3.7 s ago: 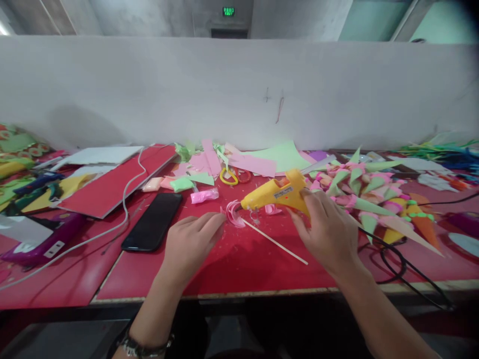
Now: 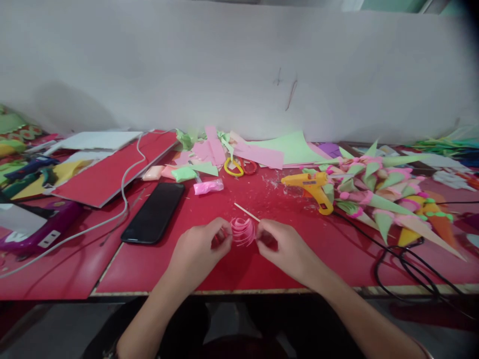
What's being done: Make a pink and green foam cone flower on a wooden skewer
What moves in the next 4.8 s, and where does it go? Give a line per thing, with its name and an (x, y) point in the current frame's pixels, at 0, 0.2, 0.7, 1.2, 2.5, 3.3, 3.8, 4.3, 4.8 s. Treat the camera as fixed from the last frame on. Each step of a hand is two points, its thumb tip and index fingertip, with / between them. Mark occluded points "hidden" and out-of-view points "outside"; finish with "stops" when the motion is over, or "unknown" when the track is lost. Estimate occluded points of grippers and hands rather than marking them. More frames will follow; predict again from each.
pink fringed foam petal piece: (239, 231) (239, 234) (236, 240) (242, 241) (239, 243) (241, 239) (242, 239) (240, 238) (239, 242)
pink fringed foam petal piece: (249, 230) (248, 234) (246, 244) (251, 243) (245, 245) (244, 242) (244, 244) (243, 244) (242, 249)
left hand: (225, 240)/(227, 238) (226, 241)/(228, 241) (242, 234)/(241, 225) (243, 232)/(244, 226) (238, 230)/(240, 233) (235, 243)/(234, 242) (233, 247)/(233, 245) (236, 248)/(231, 250) (234, 247)/(231, 245)
right hand: (263, 241)/(260, 242) (263, 242)/(260, 244) (261, 248)/(260, 247) (262, 248)/(260, 248) (261, 247)/(257, 248) (255, 240)/(249, 239) (254, 240)/(243, 239) (256, 240)/(246, 242) (256, 242)/(247, 244)

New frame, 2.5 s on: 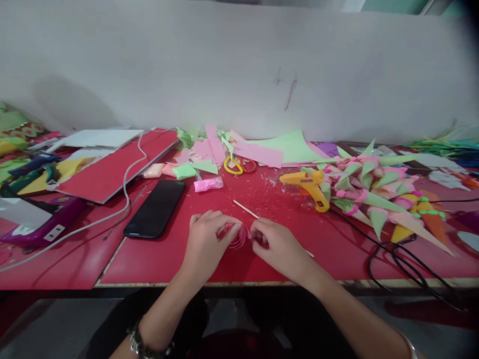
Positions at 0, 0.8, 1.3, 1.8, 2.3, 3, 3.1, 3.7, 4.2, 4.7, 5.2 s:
left hand: (237, 225)/(239, 228) (234, 237)/(233, 237) (232, 241)/(232, 240) (234, 242)/(230, 243) (232, 241)/(229, 239) (237, 242)/(233, 240) (237, 241)/(232, 241) (237, 240)/(232, 246) (239, 240)/(229, 252) (238, 239)/(234, 241) (238, 239)/(235, 242)
right hand: (259, 242)/(255, 242) (253, 235)/(248, 234) (252, 234)/(241, 234) (254, 234)/(244, 236) (253, 236)/(245, 237) (252, 239)/(245, 238) (251, 239)/(244, 238) (251, 239)/(246, 242) (252, 240)/(248, 243) (251, 236)/(245, 237) (252, 238)/(244, 242)

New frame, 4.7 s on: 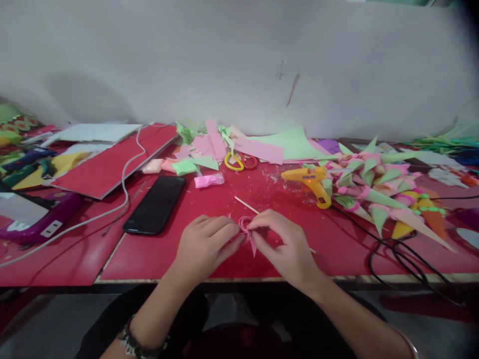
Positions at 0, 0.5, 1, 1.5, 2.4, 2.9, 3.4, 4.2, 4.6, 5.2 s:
pink fringed foam petal piece: (245, 228) (246, 229) (247, 230) (240, 232) (239, 239) (247, 233) (251, 220) (244, 227) stops
left hand: (240, 235)/(235, 237) (240, 235)/(237, 238) (240, 236)/(239, 235) (251, 258)/(240, 208) (249, 240)/(253, 212) (251, 237)/(256, 204) (240, 243)/(242, 202) (210, 163)/(207, 155) unknown
right hand: (254, 232)/(247, 233) (254, 234)/(247, 238) (255, 232)/(248, 235) (256, 232)/(250, 234) (251, 249)/(245, 227) (243, 246)/(242, 219) (250, 227)/(246, 214) (274, 201)/(268, 189) (327, 185)/(337, 181) (306, 195)/(318, 182)

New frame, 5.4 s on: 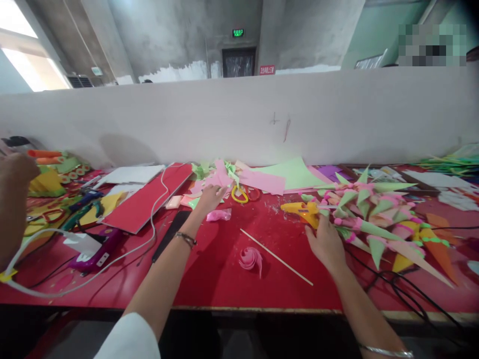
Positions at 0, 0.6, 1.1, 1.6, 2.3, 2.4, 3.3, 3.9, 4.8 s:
yellow hot glue gun: (305, 211) (305, 205) (301, 207) (293, 214) (277, 225) (276, 225) (285, 221) stops
light green foam cone: hidden (207, 218) (213, 207) (234, 223) (235, 237) (234, 238) (235, 233) stops
left hand: (226, 189)/(225, 194) (201, 212)/(213, 216) (224, 214)/(225, 215) (234, 229)/(232, 223) (236, 227)/(231, 236) (235, 227)/(230, 237) (229, 230)/(226, 235) (229, 234)/(226, 238) (235, 236)/(232, 240)
right hand: (309, 226)/(315, 215) (310, 222)/(314, 212) (304, 223)/(306, 216) (284, 232)/(298, 222) (277, 246)/(283, 230) (278, 245)/(282, 230) (286, 238)/(296, 223) (292, 237)/(297, 223) (290, 235)/(294, 221)

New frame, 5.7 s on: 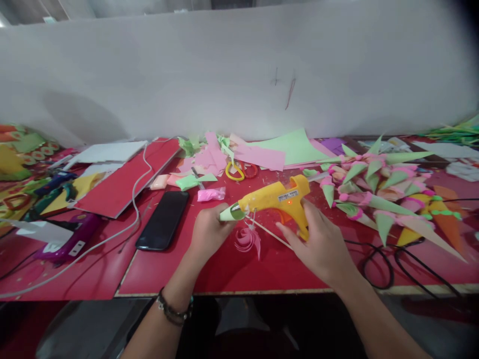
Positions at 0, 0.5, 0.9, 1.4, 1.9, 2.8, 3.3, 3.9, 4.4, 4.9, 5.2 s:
yellow hot glue gun: (282, 198) (280, 200) (287, 194) (288, 194) (286, 193) (285, 195) (278, 201) (297, 191) (301, 194) (300, 201) (300, 201)
light green foam cone: (232, 213) (232, 214) (232, 211) (230, 210) (233, 207) (232, 207) (227, 215) (223, 212) (221, 203) (219, 213) (219, 219)
left hand: (232, 218)/(226, 225) (234, 218)/(228, 226) (231, 218)/(227, 223) (229, 217)/(225, 220) (230, 217)/(228, 217) (231, 217)/(228, 219) (226, 213)/(222, 219) (217, 211)/(217, 214) (216, 214)/(211, 204) (214, 222)/(211, 217) (214, 225)/(211, 219)
right hand: (280, 224)/(293, 197) (284, 223)/(289, 199) (294, 215)/(297, 195) (293, 216)/(298, 195) (282, 219)/(297, 195) (293, 215)/(297, 196) (288, 225)/(286, 202) (298, 214)/(306, 191) (307, 207)/(310, 198) (328, 199)/(337, 186) (247, 237)/(240, 231)

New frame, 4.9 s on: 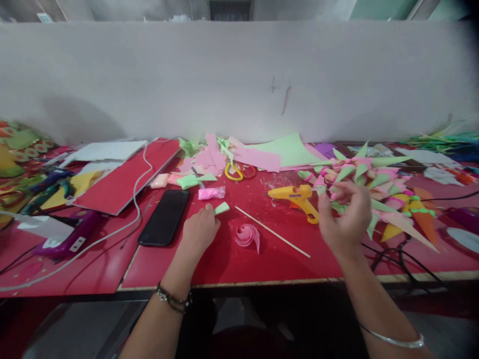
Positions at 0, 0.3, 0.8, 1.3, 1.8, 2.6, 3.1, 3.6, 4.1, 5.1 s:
pink fringed foam petal piece: (245, 235) (245, 235) (249, 235) (254, 258) (252, 254) (255, 236) (253, 254) (251, 257) (266, 229) (261, 234)
left hand: (215, 219)/(212, 214) (215, 221)/(212, 216) (226, 230)/(232, 202) (262, 266)/(273, 256) (263, 294)/(267, 265) (251, 241)/(259, 219) (259, 275)/(272, 235) (257, 278)/(272, 250) (261, 234)/(259, 231) (258, 232)/(258, 237)
right hand: (321, 195)/(329, 184) (248, 231)/(241, 225) (256, 226)/(250, 228) (262, 240)/(255, 243) (266, 241)/(258, 245) (251, 250)/(246, 224) (256, 268)/(241, 252) (252, 268)/(239, 261) (262, 237)/(258, 227) (258, 242)/(249, 227)

